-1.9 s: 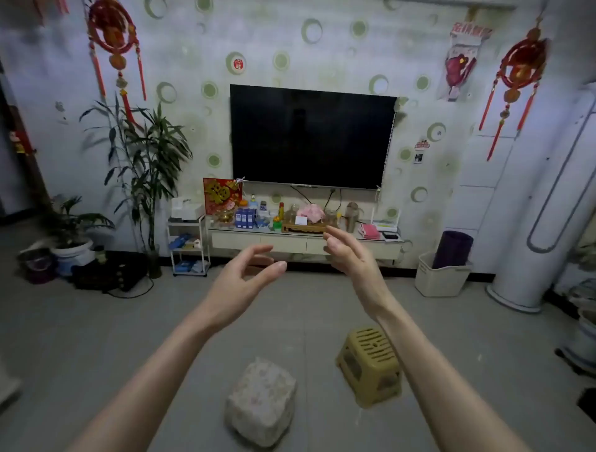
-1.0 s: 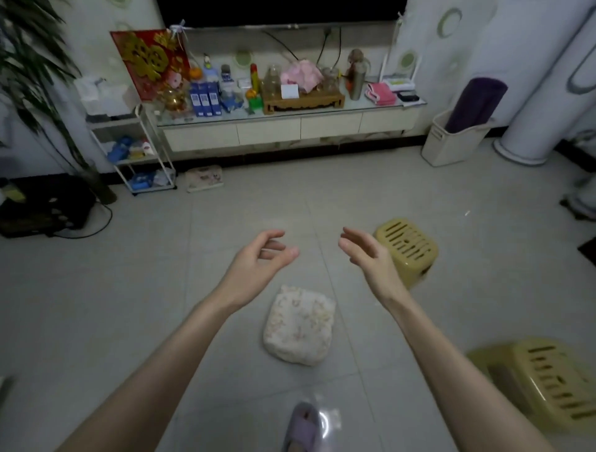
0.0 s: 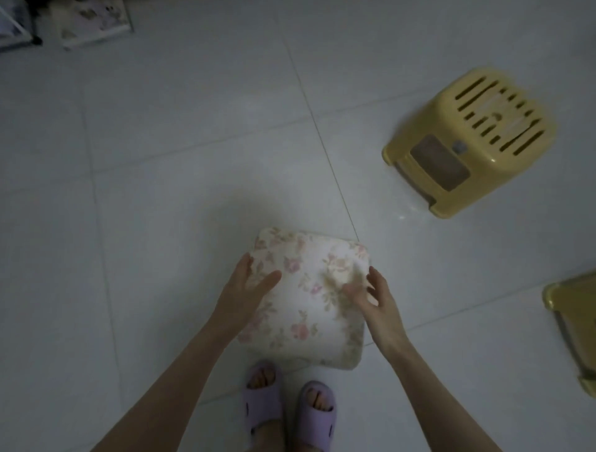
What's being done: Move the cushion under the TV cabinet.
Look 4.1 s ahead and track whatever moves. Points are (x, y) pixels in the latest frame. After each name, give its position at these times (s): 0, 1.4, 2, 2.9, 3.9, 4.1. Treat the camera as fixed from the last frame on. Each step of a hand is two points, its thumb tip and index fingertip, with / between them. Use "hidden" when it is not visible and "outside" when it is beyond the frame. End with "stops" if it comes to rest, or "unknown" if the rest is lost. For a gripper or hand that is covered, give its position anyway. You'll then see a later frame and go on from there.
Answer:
floral cushion: (305, 298) outside outside outside (30, 1) (33, 3)

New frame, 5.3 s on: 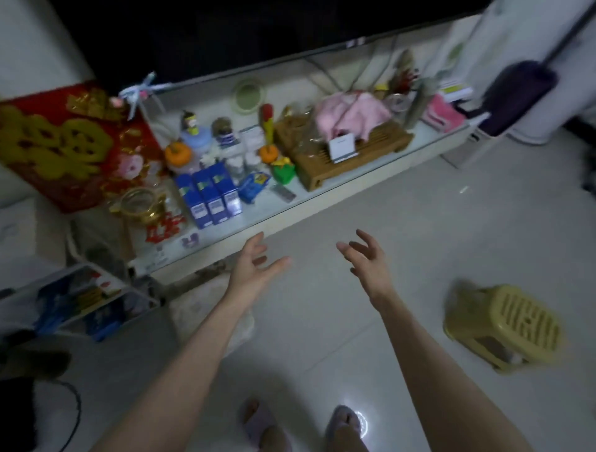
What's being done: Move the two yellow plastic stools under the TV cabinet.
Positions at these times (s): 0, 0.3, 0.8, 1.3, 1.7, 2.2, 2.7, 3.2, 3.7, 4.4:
yellow plastic stool: (505, 328) (505, 328) (505, 328) (505, 328) (505, 328) (505, 328) (496, 330) (527, 317) outside (564, 239)
left hand: (289, 257)/(265, 231) (466, 265)/(435, 226) outside outside outside (547, 305)/(531, 292) (516, 310)/(491, 292) (553, 293)/(524, 277) outside outside/(552, 212)
right hand: (337, 243)/(354, 230) (545, 264)/(555, 251) outside outside outside (592, 321)/(593, 325) (554, 322)/(562, 331) outside outside outside

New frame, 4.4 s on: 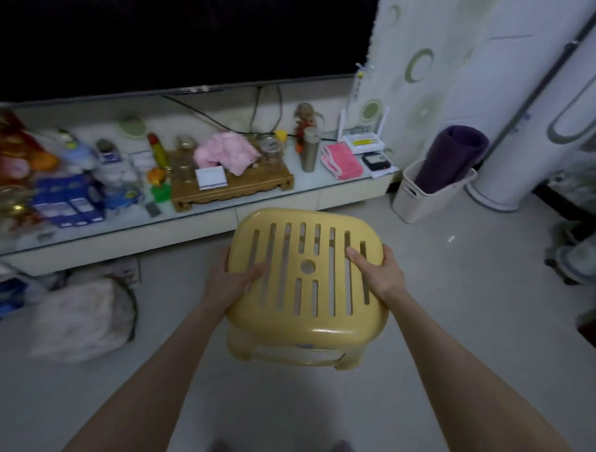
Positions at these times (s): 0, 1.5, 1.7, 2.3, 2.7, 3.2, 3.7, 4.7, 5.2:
yellow plastic stool: (306, 281) (170, 295) (179, 300) (187, 305) (182, 301) stops
left hand: (266, 260)/(243, 244) (116, 278)/(104, 279) (132, 287)/(119, 286) (143, 294)/(132, 292) (140, 288)/(126, 290) (120, 257)/(114, 251) (204, 312)/(207, 274) outside outside
right hand: (350, 247)/(375, 241) (158, 256)/(180, 251) (170, 266)/(188, 260) (179, 276)/(195, 268) (175, 275)/(200, 267) (167, 241)/(187, 241) (268, 328)/(305, 327) unknown

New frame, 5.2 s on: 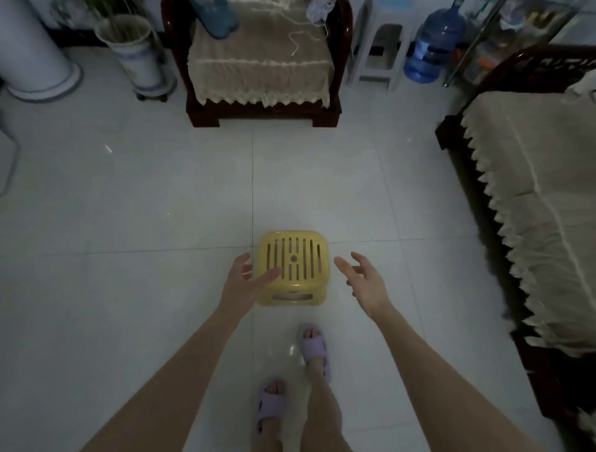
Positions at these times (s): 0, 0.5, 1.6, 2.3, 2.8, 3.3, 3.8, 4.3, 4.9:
yellow plastic stool: (293, 267) (293, 267) (291, 242) (199, 199) outside outside hidden hidden outside
left hand: (278, 265)/(250, 251) (280, 235)/(258, 237) (268, 226)/(245, 226) (133, 204)/(83, 219) outside unknown
right hand: (336, 256)/(349, 251) (320, 227)/(327, 228) (311, 210)/(327, 207) (199, 105)/(223, 100) outside unknown

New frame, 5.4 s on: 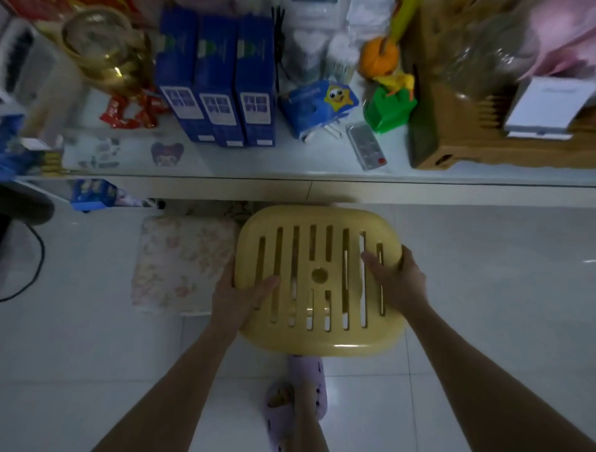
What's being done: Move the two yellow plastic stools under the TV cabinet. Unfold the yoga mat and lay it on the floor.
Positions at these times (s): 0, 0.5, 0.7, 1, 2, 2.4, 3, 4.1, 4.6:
yellow plastic stool: (319, 280) (314, 273) (312, 272) (311, 271) (310, 270) (311, 271) (311, 271) hidden hidden
left hand: (277, 274)/(248, 251) (282, 271)/(262, 250) (281, 270)/(259, 250) (281, 270)/(259, 250) (283, 270)/(259, 252) (289, 272)/(268, 252) (513, 368)/(396, 260) unknown
right hand: (365, 251)/(392, 242) (349, 252)/(371, 242) (344, 252)/(365, 243) (341, 251)/(361, 242) (339, 251)/(358, 244) (347, 260)/(365, 251) outside unknown

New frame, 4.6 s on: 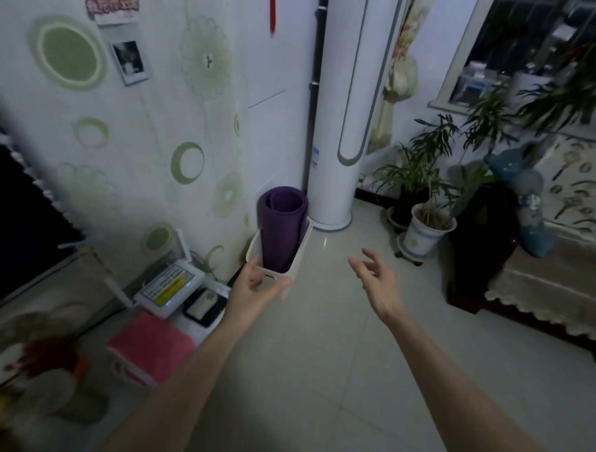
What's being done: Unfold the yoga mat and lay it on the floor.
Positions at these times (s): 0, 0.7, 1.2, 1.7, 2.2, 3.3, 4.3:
purple yoga mat: (282, 227) (282, 227) (282, 227) (282, 227) (288, 235) (287, 216) (292, 190)
left hand: (288, 278)/(261, 254) (299, 176)/(279, 173) (292, 158)/(273, 167) (280, 174)/(264, 184) (276, 193)/(259, 198) (268, 175)/(264, 176) (303, 156)/(293, 156)
right hand: (350, 256)/(360, 247) (328, 166)/(334, 169) (310, 156)/(314, 159) (298, 171)/(303, 172) (293, 185)/(299, 188) (300, 168)/(299, 172) (318, 132)/(319, 141)

